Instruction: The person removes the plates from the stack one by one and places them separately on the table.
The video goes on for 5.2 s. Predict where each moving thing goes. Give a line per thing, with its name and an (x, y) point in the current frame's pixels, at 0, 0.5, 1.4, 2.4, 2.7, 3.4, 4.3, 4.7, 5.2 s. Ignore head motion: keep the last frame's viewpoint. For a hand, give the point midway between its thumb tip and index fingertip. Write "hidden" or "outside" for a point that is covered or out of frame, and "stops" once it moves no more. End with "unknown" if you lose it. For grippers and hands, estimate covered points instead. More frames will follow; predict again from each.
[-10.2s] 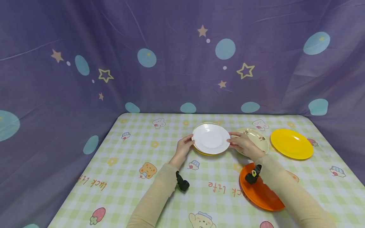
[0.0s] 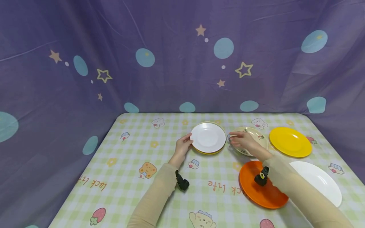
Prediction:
small white plate: (208, 137) (208, 138) (204, 138) (195, 135) (189, 135) (175, 136) (171, 140) stops
left hand: (188, 137) (188, 137) (184, 137) (174, 135) (169, 135) (155, 136) (151, 137) stops

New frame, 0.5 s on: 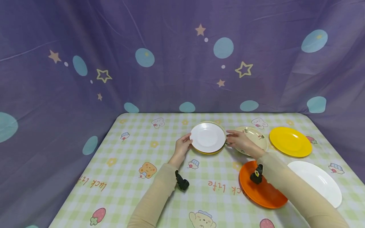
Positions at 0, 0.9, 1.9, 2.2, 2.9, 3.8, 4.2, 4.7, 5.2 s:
small white plate: (208, 137) (204, 138) (195, 135) (189, 135) (175, 136) (171, 140) stops
left hand: (188, 137) (184, 136) (174, 135) (168, 135) (155, 136) (151, 137) (151, 137) (151, 138) (152, 134)

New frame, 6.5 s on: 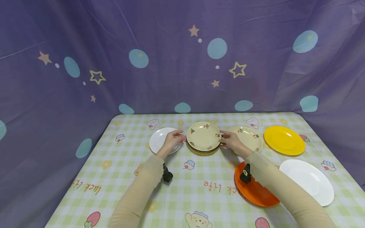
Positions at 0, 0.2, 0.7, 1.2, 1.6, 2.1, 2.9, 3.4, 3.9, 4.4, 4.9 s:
beige floral plate: (204, 136) (204, 136) (204, 136) (204, 136) (203, 136) (201, 137) (195, 134) (186, 133) (178, 133) (170, 134) (161, 134)
left hand: (180, 133) (181, 135) (183, 136) (185, 136) (184, 137) (181, 135) (173, 132) (166, 132) (157, 133) (149, 134) (141, 135)

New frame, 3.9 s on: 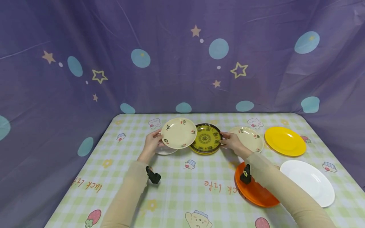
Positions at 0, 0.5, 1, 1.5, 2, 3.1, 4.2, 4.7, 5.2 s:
beige floral plate: (179, 133) (171, 133) (162, 133) (154, 134) (146, 135) (134, 139) (129, 143) stops
left hand: (158, 132) (150, 133) (142, 134) (134, 135) (126, 138) (113, 143) (109, 148) stops

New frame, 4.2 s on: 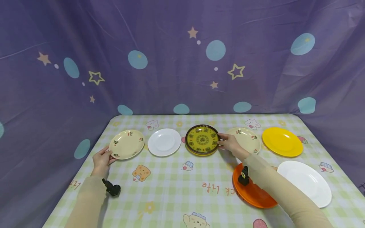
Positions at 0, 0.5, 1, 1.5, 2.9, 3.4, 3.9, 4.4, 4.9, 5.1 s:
left hand: (106, 149) (106, 149) (107, 150) (104, 147) (153, 136) (168, 137) (176, 139) (181, 139) stops

